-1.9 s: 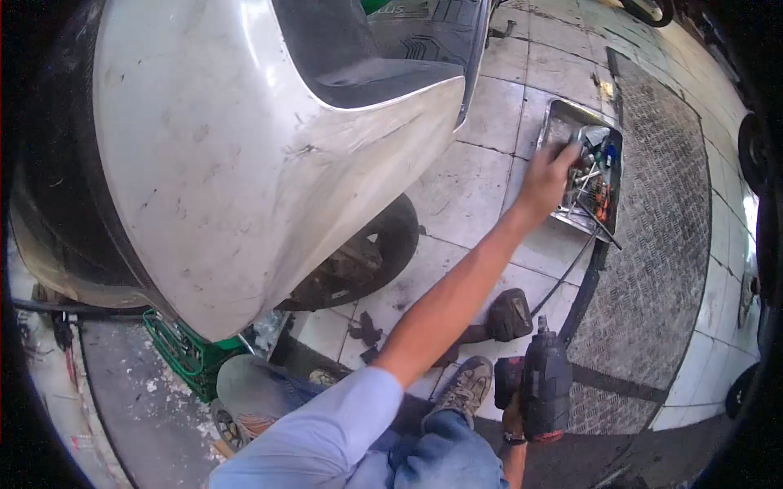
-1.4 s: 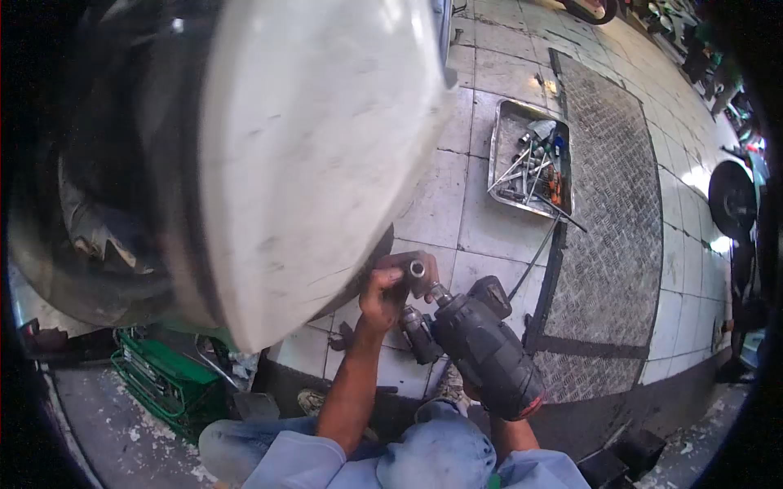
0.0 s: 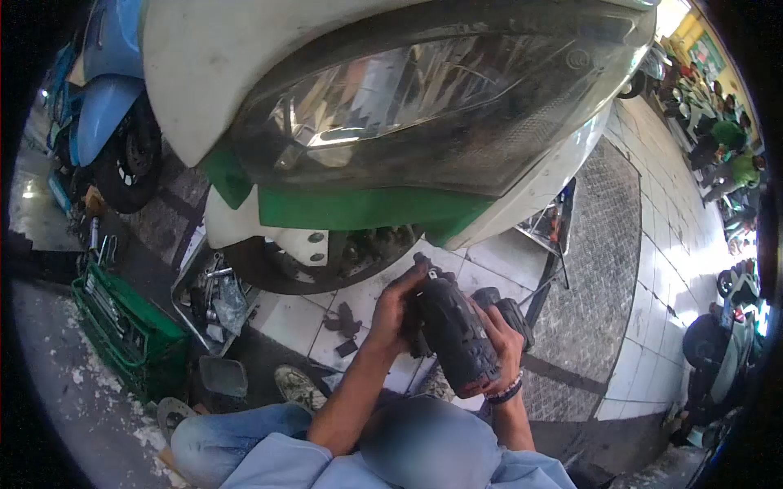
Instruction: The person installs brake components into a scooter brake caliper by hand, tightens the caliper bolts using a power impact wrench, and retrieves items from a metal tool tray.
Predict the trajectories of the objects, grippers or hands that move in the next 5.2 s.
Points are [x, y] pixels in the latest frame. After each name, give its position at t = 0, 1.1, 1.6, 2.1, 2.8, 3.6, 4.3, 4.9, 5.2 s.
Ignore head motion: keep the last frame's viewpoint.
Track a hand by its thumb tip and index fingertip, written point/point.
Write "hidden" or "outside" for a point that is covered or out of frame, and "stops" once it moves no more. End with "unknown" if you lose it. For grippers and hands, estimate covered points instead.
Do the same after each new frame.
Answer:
black and red cordless impact wrench: [455, 330] [438, 339] [437, 339] [437, 323] [406, 308] [412, 314] [413, 327] [407, 326] [402, 320]
metal socket: [422, 262] [402, 261] [404, 253] [404, 253] hidden hidden hidden hidden hidden
left hand: [420, 267]/[444, 275] [384, 264]/[412, 255] [388, 258]/[422, 257] [395, 269]/[421, 270] [358, 252]/[390, 250] [367, 252]/[396, 247] [371, 263]/[398, 257] [372, 257]/[397, 249] [372, 255]/[397, 246]
right hand: [477, 334]/[471, 294] [467, 332]/[454, 294] [468, 326]/[452, 290] [454, 324]/[452, 292] [416, 308]/[433, 297] [415, 312]/[426, 296] [417, 308]/[424, 276] [427, 308]/[421, 285] [418, 309]/[421, 292]

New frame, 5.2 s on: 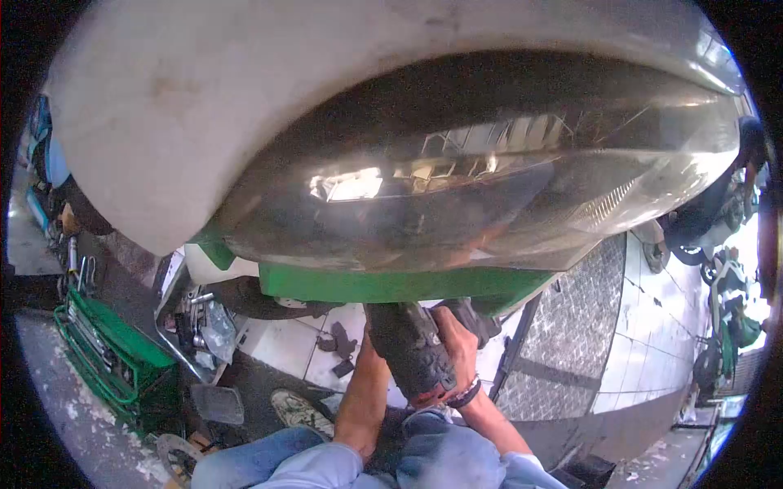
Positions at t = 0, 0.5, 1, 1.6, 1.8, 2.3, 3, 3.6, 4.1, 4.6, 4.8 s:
black and red cordless impact wrench: [411, 348] [413, 356] [386, 356] [387, 350] [389, 350] [390, 351] [385, 351] [382, 348] [406, 366] [415, 332] [424, 334]
metal socket: hidden hidden [354, 290] [354, 287] [354, 285] [357, 288] [357, 287] [351, 280] [366, 284] [367, 277] [367, 274]
left hand: [368, 276]/[394, 266] [365, 259]/[388, 247] [364, 261]/[385, 248] [365, 269]/[386, 257] [365, 272]/[386, 259] [371, 264]/[388, 252] [367, 263]/[386, 256] [355, 291]/[382, 275] [358, 268]/[391, 254] [362, 273]/[394, 261] [363, 268]/[400, 252]
right hand: [426, 336]/[429, 318] [428, 356]/[426, 333] [413, 350]/[412, 332] [408, 354]/[412, 331] [406, 355]/[411, 331] [409, 354]/[411, 320] [398, 360]/[407, 325] [416, 346]/[412, 322] [431, 357]/[423, 341] [405, 339]/[411, 320] [402, 360]/[405, 337]

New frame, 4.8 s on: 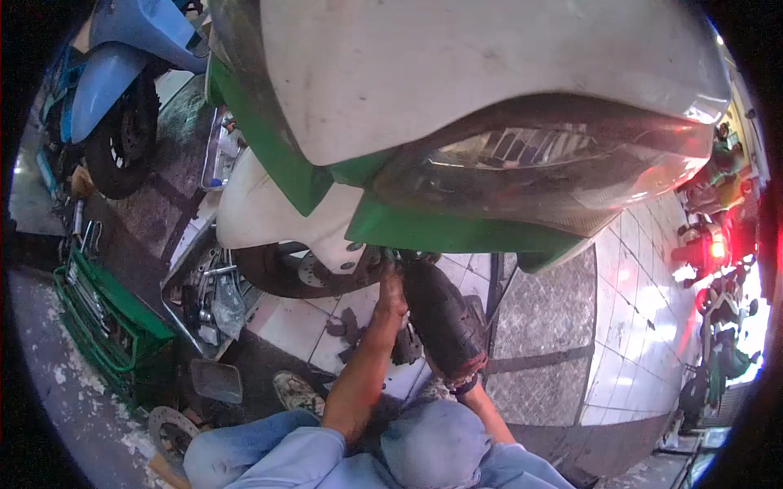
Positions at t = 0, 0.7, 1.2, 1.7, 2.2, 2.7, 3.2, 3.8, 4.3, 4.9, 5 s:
black and red cordless impact wrench: [442, 318] [445, 317] [458, 311] [449, 317] [452, 308] [448, 312] [419, 337] [468, 361] [470, 333] [452, 259] [443, 261]
left hand: [386, 254]/[421, 244] [390, 251]/[423, 243] [385, 252]/[420, 244] [394, 249]/[420, 247] [393, 248]/[421, 243] [389, 252]/[424, 248] [404, 272]/[430, 268] [442, 249]/[453, 261] [276, 361]/[265, 356] [356, 362]/[347, 334] [353, 366]/[348, 336]
right hand: [420, 341]/[424, 319] [461, 313]/[460, 286] [422, 323]/[427, 301] [427, 321]/[434, 303] [470, 297]/[467, 283] [426, 322]/[428, 303] [450, 335]/[448, 316] [486, 362]/[485, 347] [493, 357]/[498, 344] [462, 274]/[464, 257] [454, 270]/[456, 256]

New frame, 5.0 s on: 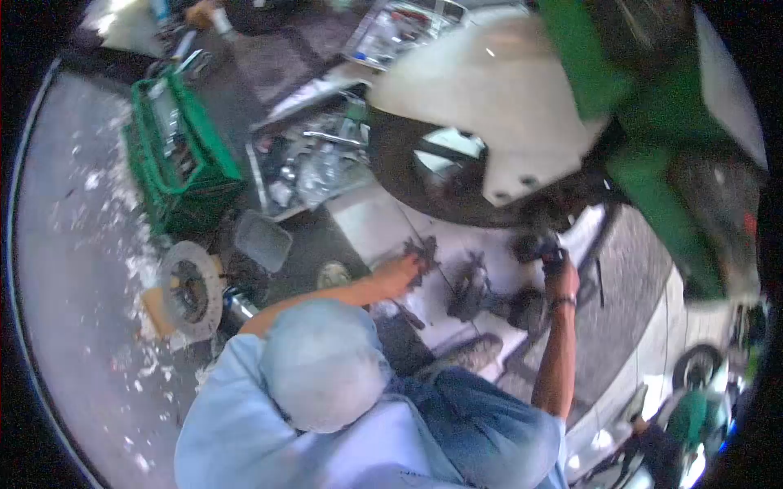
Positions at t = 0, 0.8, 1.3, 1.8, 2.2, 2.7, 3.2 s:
grey cordless impact wrench: [472, 293] [474, 290] [478, 311] [561, 350] [562, 346] [511, 318] [504, 301]
dark worn brake pads: [422, 253] [422, 253] [424, 255] [411, 255] [406, 253] [323, 197] [296, 172]
left hand: [409, 294]/[422, 263] [398, 259]/[408, 235] [411, 268]/[430, 253] [408, 271]/[416, 243] [407, 271]/[415, 246] [336, 211]/[327, 194] [313, 193]/[309, 187]
right hand: [549, 261]/[558, 249] [464, 303]/[490, 270] [495, 343]/[505, 319] [551, 370]/[568, 370] [553, 364]/[567, 367] [512, 347]/[529, 331] [538, 297]/[548, 280]

